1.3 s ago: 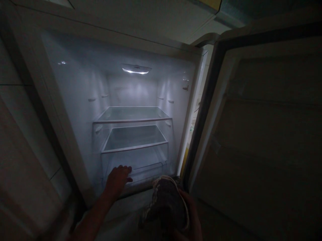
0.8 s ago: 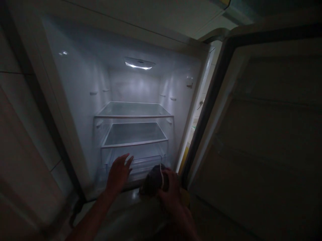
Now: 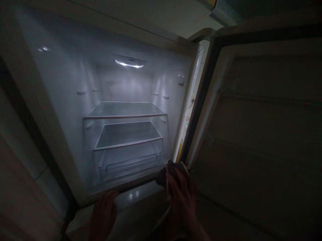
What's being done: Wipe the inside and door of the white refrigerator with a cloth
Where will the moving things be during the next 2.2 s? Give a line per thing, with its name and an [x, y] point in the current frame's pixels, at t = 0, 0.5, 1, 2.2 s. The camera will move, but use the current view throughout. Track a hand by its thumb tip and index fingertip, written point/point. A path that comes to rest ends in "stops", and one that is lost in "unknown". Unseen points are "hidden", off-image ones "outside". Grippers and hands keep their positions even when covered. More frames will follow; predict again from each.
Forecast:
dark patterned cloth: [171, 174] [180, 160] [190, 123] [191, 103]
right hand: [175, 188]/[165, 170] [183, 180]/[186, 159] [187, 179]/[195, 162] [182, 181]/[193, 164]

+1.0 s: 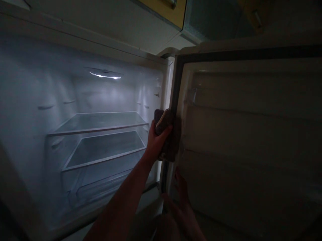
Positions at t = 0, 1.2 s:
dark patterned cloth: [167, 133] [166, 114]
left hand: [171, 129]/[163, 123] [172, 117]/[163, 104]

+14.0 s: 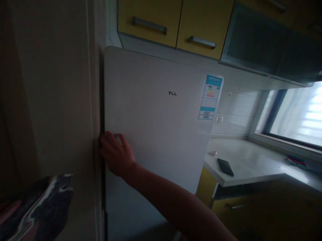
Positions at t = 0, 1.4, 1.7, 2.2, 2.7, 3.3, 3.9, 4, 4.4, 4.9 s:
dark patterned cloth: hidden [173, 199] [162, 191] [165, 191] [161, 203] [159, 220] [159, 200] [157, 203] [154, 207] [146, 212]
white refrigerator door: [158, 141] [158, 122] stops
right hand: [105, 154]/[101, 148] [182, 197]/[180, 183] [174, 205]/[175, 184] [173, 205]/[172, 192] [180, 195]/[175, 192] [174, 189]/[171, 198] [156, 206]/[154, 199] [159, 201]/[156, 195] [152, 208]/[150, 195] [152, 233]/[151, 210]

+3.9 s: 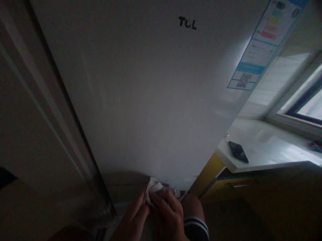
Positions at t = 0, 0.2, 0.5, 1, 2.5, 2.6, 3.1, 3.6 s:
dark patterned cloth: [157, 193] [154, 197] [149, 204] [138, 215] [145, 183] [149, 178] [152, 184] [186, 191]
left hand: [146, 199]/[151, 189] [146, 198]/[147, 189] [145, 197]/[146, 195] [134, 187]/[134, 192] [92, 143]/[92, 149] [96, 141]/[97, 146] [135, 131]/[124, 144] [161, 138]/[155, 110]
right hand: [152, 204]/[149, 195] [157, 200]/[153, 192] [147, 207]/[145, 191] outside/[146, 207] [190, 168]/[191, 166] [200, 153]/[200, 147] [168, 126]/[174, 135] [184, 136]/[181, 126]

